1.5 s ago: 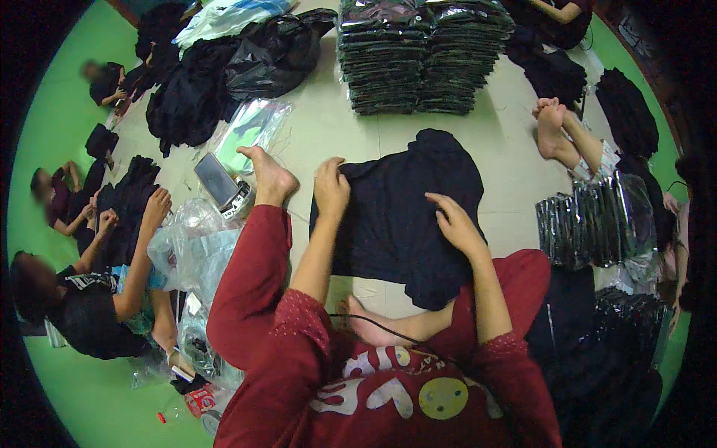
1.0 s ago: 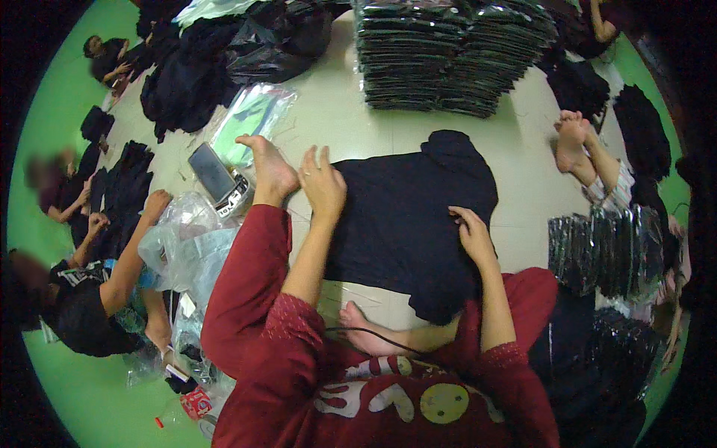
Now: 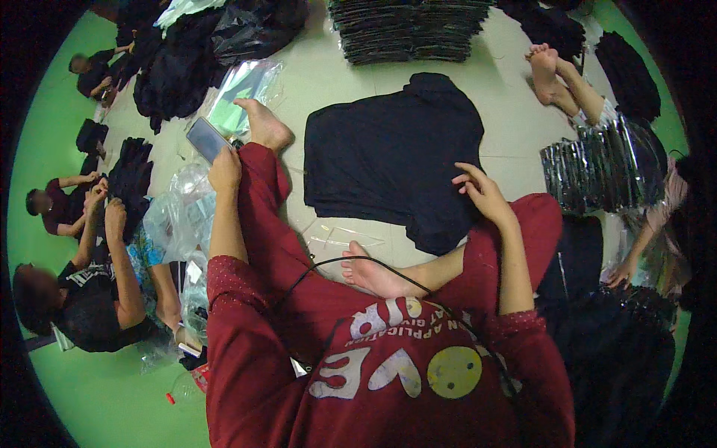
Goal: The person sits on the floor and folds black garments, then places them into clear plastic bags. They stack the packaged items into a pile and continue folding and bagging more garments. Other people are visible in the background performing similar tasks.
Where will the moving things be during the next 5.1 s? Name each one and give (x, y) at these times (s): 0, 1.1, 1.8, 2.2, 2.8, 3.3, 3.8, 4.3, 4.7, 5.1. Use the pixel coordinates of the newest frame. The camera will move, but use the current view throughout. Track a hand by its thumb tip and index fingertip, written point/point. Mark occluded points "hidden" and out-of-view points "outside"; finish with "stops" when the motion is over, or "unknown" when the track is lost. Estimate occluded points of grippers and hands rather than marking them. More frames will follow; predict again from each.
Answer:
left hand: (236, 150)/(228, 156) (434, 243)/(437, 231) (440, 259)/(444, 251) (440, 217)/(439, 211) (341, 186)/(342, 177) (310, 205)/(318, 198) (313, 175)/(306, 165) (310, 172)/(309, 150) (411, 92)/(399, 97) (422, 76)/(414, 76)
right hand: (469, 186)/(457, 165) (475, 242)/(467, 217) (481, 210)/(477, 183) (445, 231)/(438, 204) (464, 237)/(454, 224) (476, 215)/(459, 203) (468, 154)/(458, 128) (455, 189)/(443, 173) (445, 194)/(436, 175) (442, 192)/(434, 173)

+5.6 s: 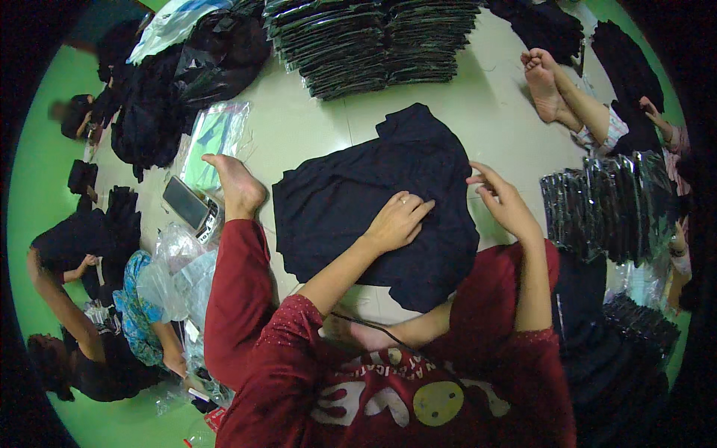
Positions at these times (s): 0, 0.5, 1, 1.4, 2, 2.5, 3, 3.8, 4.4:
black T-shirt: (378, 197) (381, 209) (379, 208) (382, 205) (382, 205) (384, 205) (418, 209) (409, 194) (495, 143)
left hand: (419, 225)/(433, 207) (402, 182)/(408, 168) (278, 212)/(278, 200) (291, 203)/(285, 197) (285, 202)/(273, 200) (308, 187)/(296, 181) (426, 189)/(412, 172) (393, 184)/(366, 178) (506, 87)/(487, 67)
right hand: (481, 191)/(473, 162) (435, 189)/(420, 168) (464, 193)/(448, 172) (464, 226)/(450, 203) (474, 203)/(462, 180) (496, 194)/(486, 166) (500, 200)/(499, 173) (503, 202)/(505, 177) (548, 212)/(554, 186)

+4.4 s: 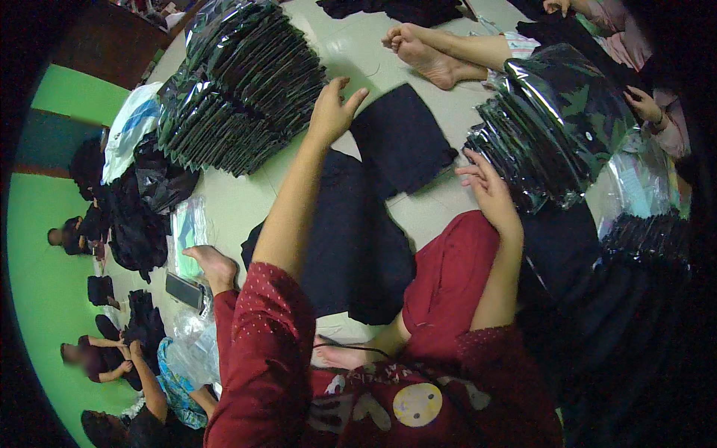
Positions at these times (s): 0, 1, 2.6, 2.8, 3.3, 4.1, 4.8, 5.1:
left hand: (366, 90)/(347, 81) (271, 259)/(257, 246) (366, 310)/(364, 294) (386, 319)/(385, 307) (369, 283)/(375, 281) (282, 316)/(282, 308) (267, 282)/(259, 279) (266, 286)/(258, 280)
right hand: (474, 181)/(467, 152) (371, 255)/(352, 251) (409, 266)/(390, 252) (411, 269)/(393, 251) (375, 289)/(355, 265) (402, 293)/(378, 291) (369, 213)/(349, 192) (382, 242)/(364, 226)

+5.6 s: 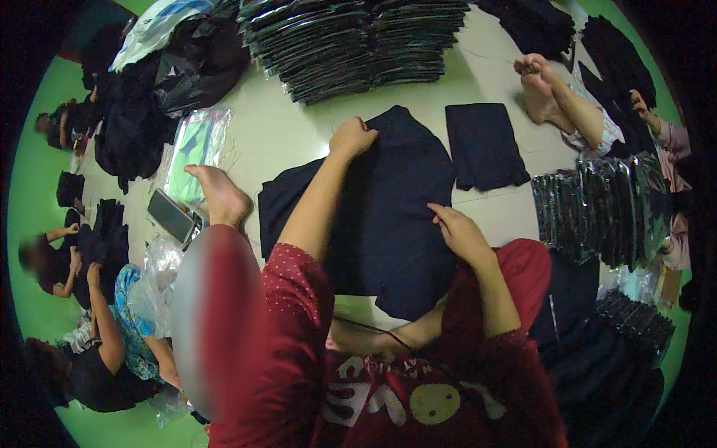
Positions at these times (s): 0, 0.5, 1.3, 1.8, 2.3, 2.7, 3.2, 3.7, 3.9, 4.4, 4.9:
black T-shirt: (372, 199) (371, 221) (362, 213) (362, 217) (364, 213) (404, 211) (390, 200) (491, 127) (484, 141) stops
black T-shirt: hidden hidden hidden hidden hidden hidden hidden (423, 232) (423, 232) (376, 224) (369, 229)
left hand: (376, 131)/(362, 130) (401, 169)/(413, 149) (293, 191)/(300, 176) (279, 229)/(275, 215) (278, 217)/(264, 215) (388, 175)/(370, 168) (360, 188)/(342, 190) (516, 77)/(495, 60) (478, 110)/(464, 88) (395, 316)/(401, 307) (398, 258)/(396, 250)
right hand: (443, 224)/(431, 206) (452, 216)/(444, 193) (429, 191)/(404, 172) (447, 233)/(430, 206) (468, 232)/(460, 198) (482, 209)/(482, 179) (484, 209)/(484, 181) (528, 221)/(534, 196) (528, 220)/(534, 196) (516, 222)/(518, 190) (493, 228)/(488, 196)

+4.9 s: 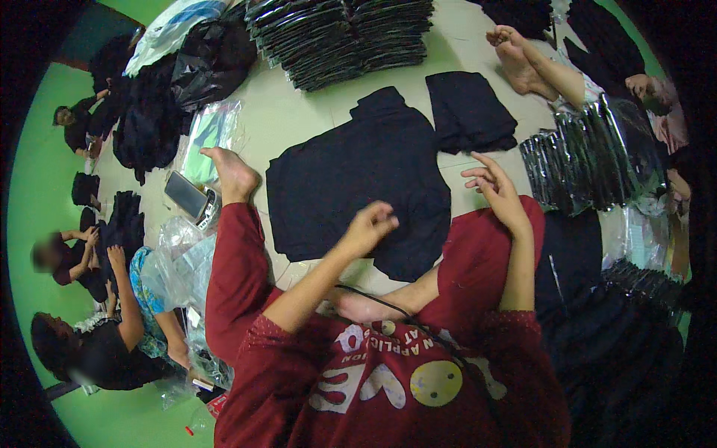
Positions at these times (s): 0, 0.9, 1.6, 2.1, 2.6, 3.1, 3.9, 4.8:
black T-shirt: (363, 188) (353, 194) (362, 184) (362, 177) (365, 175) (369, 173) (357, 188) (359, 192)
left hand: (394, 221)/(392, 214) (282, 247)/(282, 238) (285, 222)/(277, 213) (330, 156)/(330, 142) (358, 101)/(357, 106) (362, 90)/(361, 94) (403, 167)/(407, 160) (275, 201)/(273, 186)
right hand: (480, 184)/(472, 154) (445, 254)/(427, 236) (435, 166)/(424, 134) (427, 206)/(414, 186) (420, 214)/(404, 193) (419, 211)/(403, 192) (407, 169)/(393, 144) (438, 189)/(420, 170)

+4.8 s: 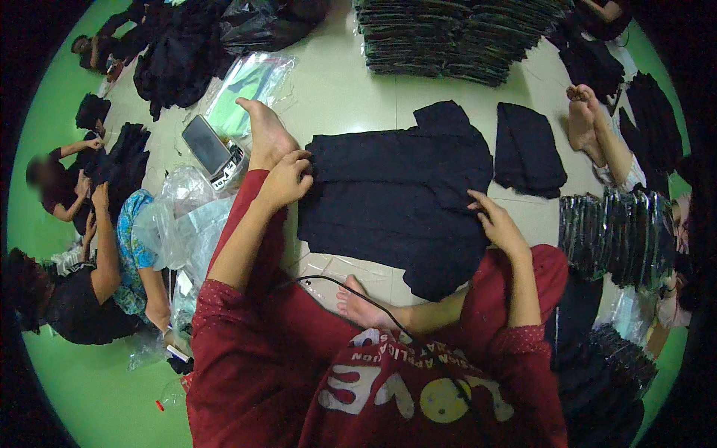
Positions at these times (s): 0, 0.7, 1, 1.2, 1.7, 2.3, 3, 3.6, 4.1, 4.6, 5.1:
black T-shirt: (398, 193) (398, 196) (439, 200) (427, 200) (450, 178) (527, 146) stops
left hand: (308, 178)/(310, 161) (320, 165)/(308, 158) (460, 159)/(439, 150) (429, 164)/(409, 157) (458, 169)/(443, 157) (543, 99)/(530, 74) (425, 273)/(424, 270) (439, 259)/(438, 262) (424, 300)/(431, 290) (433, 284)/(442, 274) (303, 237)/(310, 230)
right hand: (481, 217)/(471, 192) (510, 224)/(508, 196) (520, 222)/(522, 195) (521, 227)/(524, 200) (517, 232)/(522, 204) (543, 237)/(551, 208) (534, 233)/(538, 206) (514, 234)/(512, 206) (486, 253)/(483, 223) (449, 283)/(437, 256) (461, 286)/(444, 266)

